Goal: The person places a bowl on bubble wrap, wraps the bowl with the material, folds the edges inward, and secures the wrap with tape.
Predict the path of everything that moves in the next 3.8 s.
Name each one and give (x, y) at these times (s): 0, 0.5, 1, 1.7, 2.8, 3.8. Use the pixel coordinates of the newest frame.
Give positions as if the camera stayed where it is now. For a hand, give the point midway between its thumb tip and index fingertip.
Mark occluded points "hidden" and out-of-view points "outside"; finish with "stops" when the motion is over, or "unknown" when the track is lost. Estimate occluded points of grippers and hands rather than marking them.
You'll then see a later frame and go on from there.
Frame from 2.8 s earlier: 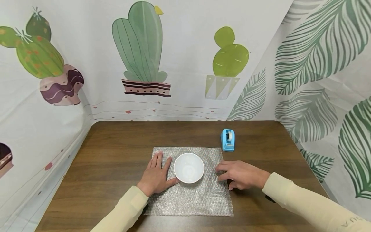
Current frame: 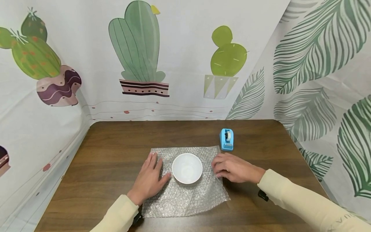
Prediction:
bubble wrap sheet: (186, 187) (186, 187) (187, 186) (174, 181) (171, 177) (183, 179)
left hand: (166, 167) (169, 171) (183, 179) (205, 187) (202, 177) (192, 166)
right hand: (217, 178) (215, 175) (212, 173) (209, 170) (206, 173) (213, 172)

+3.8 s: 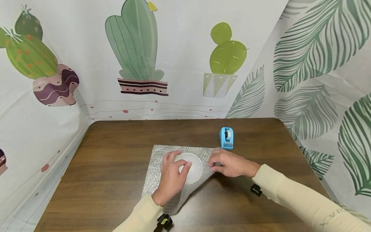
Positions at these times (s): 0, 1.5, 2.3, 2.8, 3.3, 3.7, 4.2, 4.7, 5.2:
right hand: (212, 171) (212, 171) (226, 155) (223, 156) (219, 158) (219, 154) (216, 150) (210, 148) (202, 150)

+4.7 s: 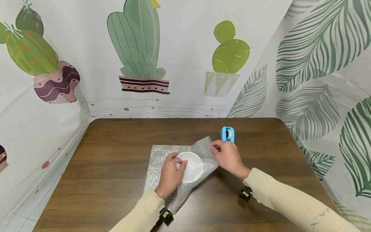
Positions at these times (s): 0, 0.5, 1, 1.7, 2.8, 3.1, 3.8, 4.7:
bubble wrap sheet: (183, 177) (183, 178) (184, 179) (183, 179) (181, 180) (180, 180) (180, 179) (174, 179)
left hand: (187, 165) (186, 165) (186, 165) (186, 165) (186, 163) (186, 163) (186, 163) (176, 155)
right hand: (211, 148) (204, 150) (197, 157) (191, 167) (192, 171) (195, 174) stops

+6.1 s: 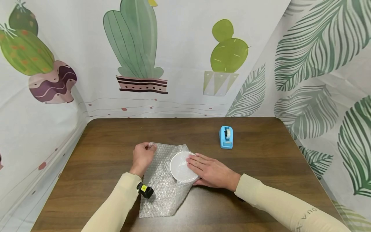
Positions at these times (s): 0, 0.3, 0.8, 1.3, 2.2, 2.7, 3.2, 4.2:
bubble wrap sheet: (169, 179) (169, 179) (171, 180) (176, 180) (181, 180) stops
left hand: (155, 146) (158, 146) (163, 146) (174, 151) (187, 159) (189, 162) (188, 161) (190, 170)

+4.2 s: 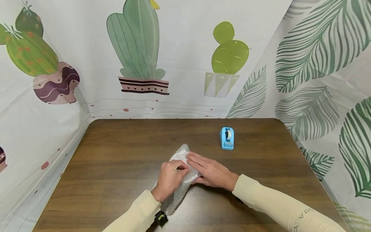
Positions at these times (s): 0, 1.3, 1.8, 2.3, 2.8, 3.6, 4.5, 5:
bubble wrap sheet: (183, 181) (180, 181) (173, 183) (173, 183) (173, 183) (172, 183) (176, 180) (179, 176)
left hand: (191, 170) (182, 166) (166, 172) (158, 187) (154, 198) (147, 205) (157, 190) (166, 178)

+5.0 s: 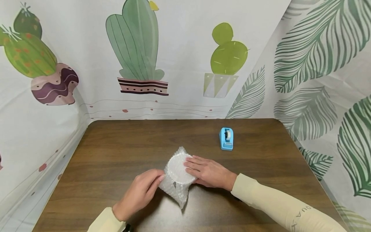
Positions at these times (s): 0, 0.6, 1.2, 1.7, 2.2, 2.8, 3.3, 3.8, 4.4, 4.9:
bubble wrap sheet: (179, 177) (181, 174) (182, 171) stops
left hand: (165, 179) (176, 164) (176, 154) stops
right hand: (191, 177) (191, 177) (190, 177) (189, 177) (189, 177) (190, 176) (191, 177) (193, 173) (186, 188) (186, 186)

